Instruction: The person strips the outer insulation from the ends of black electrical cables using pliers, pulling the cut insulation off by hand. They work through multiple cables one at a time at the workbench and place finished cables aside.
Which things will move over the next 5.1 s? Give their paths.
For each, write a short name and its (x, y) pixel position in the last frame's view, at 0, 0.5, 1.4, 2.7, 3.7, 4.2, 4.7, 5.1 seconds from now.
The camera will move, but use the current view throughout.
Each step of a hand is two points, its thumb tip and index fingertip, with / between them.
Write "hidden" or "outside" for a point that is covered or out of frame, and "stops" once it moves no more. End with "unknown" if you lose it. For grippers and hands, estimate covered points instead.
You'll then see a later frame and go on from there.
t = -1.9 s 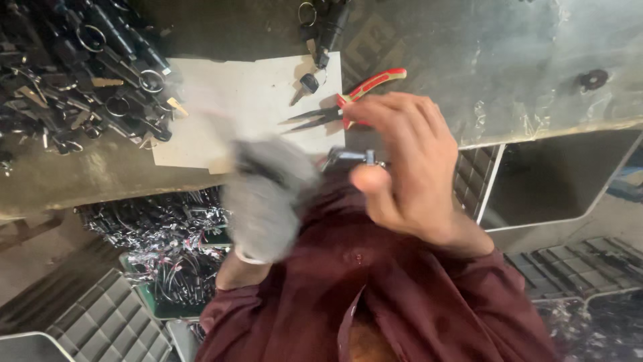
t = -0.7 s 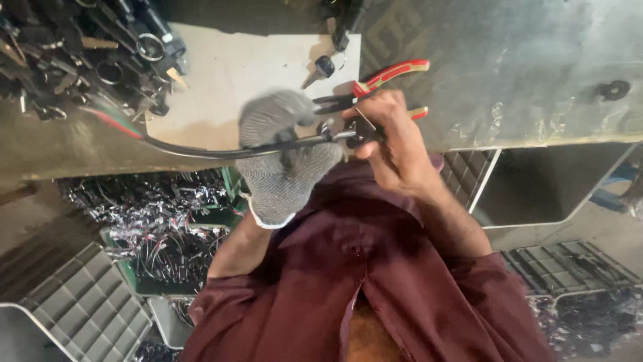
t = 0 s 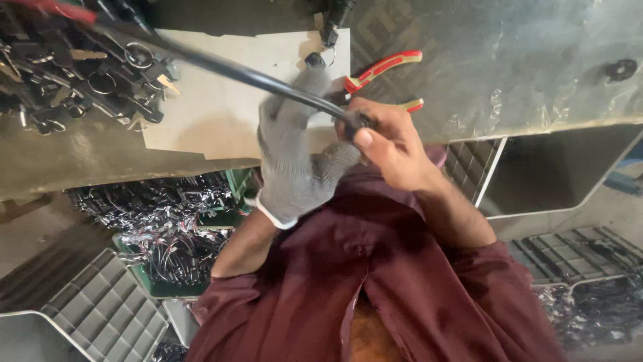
red and yellow needle-nose pliers: (357, 90) (357, 90) (412, 78) (381, 140) (384, 148) (368, 107) (390, 69) (390, 69)
black key switch with cable: (337, 113) (332, 186) (342, 117) (348, 148) (367, 175) (294, 143) hidden hidden
black key switch with cable: (339, 12) (339, 12) (339, 12) (339, 12) (339, 12) (339, 12) (329, 18) (376, 107)
left hand: (360, 151)/(353, 114) (345, 209)/(352, 184) (320, 142)/(330, 118) (356, 166)/(324, 114) (365, 214)/(374, 138) (302, 143)/(292, 116) (303, 85)/outside (354, 196)/(366, 165)
right hand: (359, 138)/(346, 135) (353, 188)/(312, 151) (400, 106)/(413, 72) (359, 136)/(375, 116) (333, 146)/(368, 128) (379, 104)/(376, 75) outside/(438, 2) (407, 95)/(407, 64)

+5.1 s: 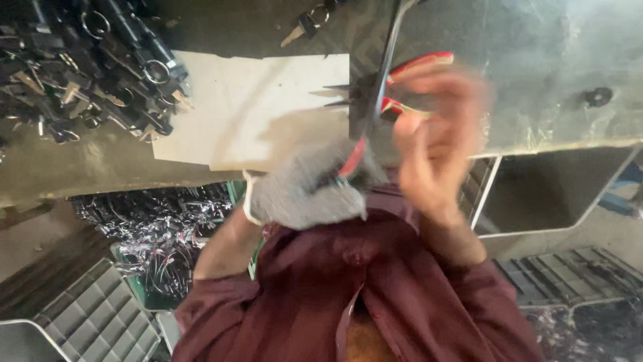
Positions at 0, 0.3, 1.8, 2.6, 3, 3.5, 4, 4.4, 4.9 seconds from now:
red and yellow needle-nose pliers: (387, 93) (387, 93) (387, 93) (387, 93) (387, 93) (387, 93) (387, 93) (388, 96) (377, 144)
black key switch with cable: (370, 126) (309, 171) (347, 185) (323, 158) (348, 139) (336, 160) (334, 128) (313, 119) (355, 169)
left hand: (350, 209)/(363, 180) (333, 142)/(352, 130) (329, 165)/(359, 192) (361, 169)/(337, 143) (346, 161)/(317, 110) (352, 184)/(366, 143) (331, 146)/(346, 121) (316, 137)/(321, 122) (355, 172)/(351, 154)
right hand: (399, 115)/(400, 87) (312, 220)/(296, 215) (531, 46)/(489, 46) (369, 158)/(356, 128) (358, 156)/(350, 133) (350, 177)/(339, 165) (349, 150)/(355, 114) (370, 118)/(410, 78) (353, 137)/(372, 121)

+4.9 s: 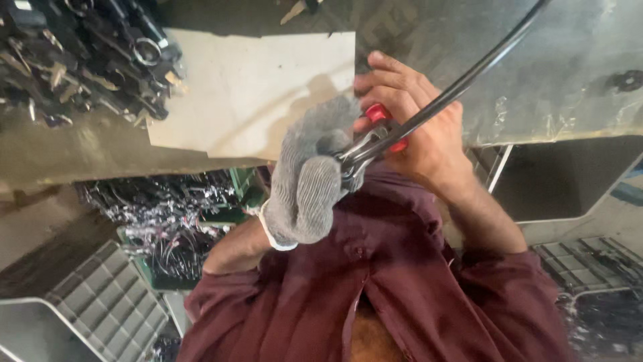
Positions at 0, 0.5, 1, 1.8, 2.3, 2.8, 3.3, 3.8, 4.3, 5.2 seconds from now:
red and yellow needle-nose pliers: (384, 131) (381, 128) (390, 143) (386, 148) (377, 100) (396, 77) stops
black key switch with cable: (360, 157) (344, 147) (355, 145) (367, 169) (284, 134) hidden hidden hidden hidden hidden
black key switch with cable: (308, 2) (308, 2) (308, 2) (308, 2) (308, 2) outside (399, 119) (305, 170) (399, 209) (327, 122)
left hand: (360, 160)/(356, 140) (363, 170)/(339, 96) (351, 162)/(333, 119) (367, 207)/(370, 132) (304, 143)/(293, 108) (291, 111)/(253, 42) (359, 166)/(372, 157) (198, 146)/(245, 130) (396, 215)/(376, 164) (330, 140)/(318, 114)
right hand: (358, 122)/(379, 105) (345, 117)/(378, 110) (377, 131)/(394, 124) (336, 137)/(377, 126) (362, 115)/(385, 76) outside/(455, 7) (456, 94)/(401, 68) (309, 174)/(317, 158) (616, 142)/(589, 170) (349, 142)/(351, 102)

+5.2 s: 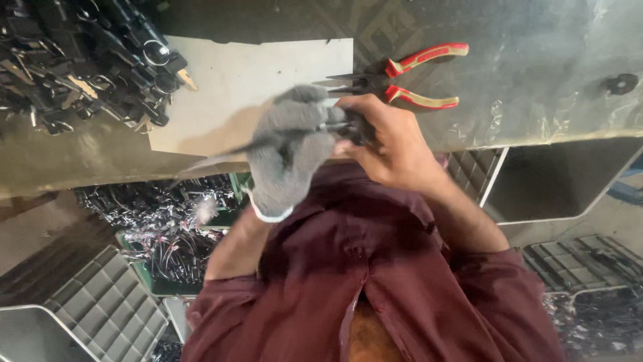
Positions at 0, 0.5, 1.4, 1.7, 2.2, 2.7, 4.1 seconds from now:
red and yellow needle-nose pliers: (393, 81) (393, 81) (393, 81) (393, 81) (393, 81) (395, 134) (373, 149)
black key switch with cable: (327, 128) (323, 139) (336, 153) (336, 143) (296, 111) (348, 153) (348, 136)
left hand: (329, 145)/(317, 119) (353, 154)/(323, 115) (356, 185)/(364, 163) (353, 159)/(360, 156) (311, 128)/(323, 99) (336, 164)/(352, 116) (350, 159)/(336, 127)
right hand: (347, 145)/(349, 106) (360, 146)/(359, 115) (367, 176)/(335, 152) (356, 172)/(334, 148) (359, 132)/(406, 61) (384, 135)/(377, 116) (366, 151)/(377, 132)

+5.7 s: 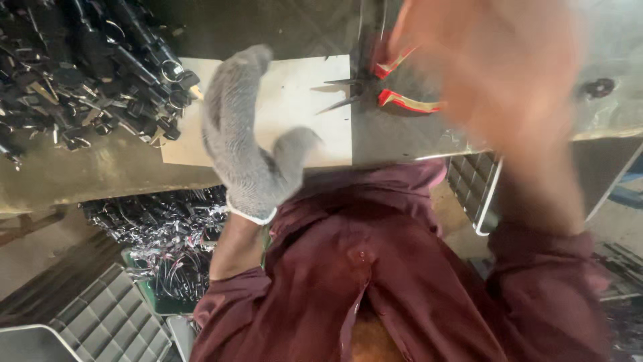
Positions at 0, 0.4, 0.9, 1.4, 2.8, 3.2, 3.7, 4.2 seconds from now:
black key switch with cable: hidden (372, 134) (307, 221) (336, 177) (326, 157) (345, 131) (339, 186) (331, 120)
left hand: (314, 133)/(255, 64) (348, 179)/(362, 165) (317, 169)/(336, 149) (342, 202)/(361, 189) (353, 171)/(319, 129) (355, 154)/(331, 103) (354, 209)/(362, 189) (332, 137)/(336, 101)
right hand: (404, 82)/(401, 76) (415, 123)/(388, 100) (321, 233)/(307, 205) (376, 229)/(370, 196) (360, 158)/(351, 132) (364, 149)/(352, 140) (358, 191)/(328, 170) (330, 161)/(352, 106)

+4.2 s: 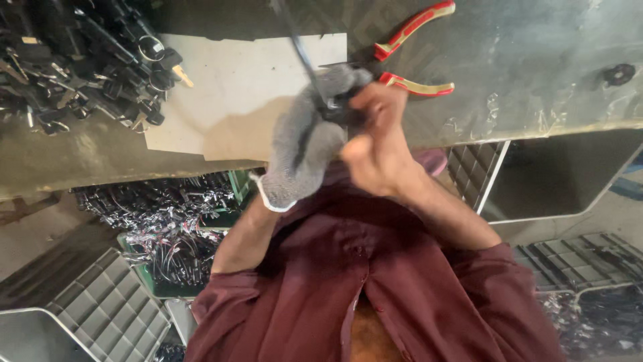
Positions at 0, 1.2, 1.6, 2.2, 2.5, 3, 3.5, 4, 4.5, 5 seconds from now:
red and yellow needle-nose pliers: (385, 65) (372, 122) (376, 143) (376, 143) (380, 146) (374, 82) stops
black key switch with cable: (327, 106) (335, 148) (340, 149) (343, 172) (352, 164) (18, 94) hidden hidden hidden hidden
black key switch with cable: hidden hidden hidden hidden hidden hidden hidden (360, 110) (296, 156) (414, 208)
left hand: (327, 124)/(332, 85) (347, 184)/(312, 111) (345, 159)/(314, 119) (360, 196)/(351, 120) (358, 202)/(350, 129) (118, 117)/(6, 90) (351, 123)/(296, 55) (308, 153)/(319, 129) (202, 166)/(259, 148) (401, 222)/(404, 220)
right hand: (325, 150)/(350, 91) (346, 120)/(374, 106) (373, 138)/(380, 124) (359, 140)/(374, 121) (357, 141)/(369, 118) unknown

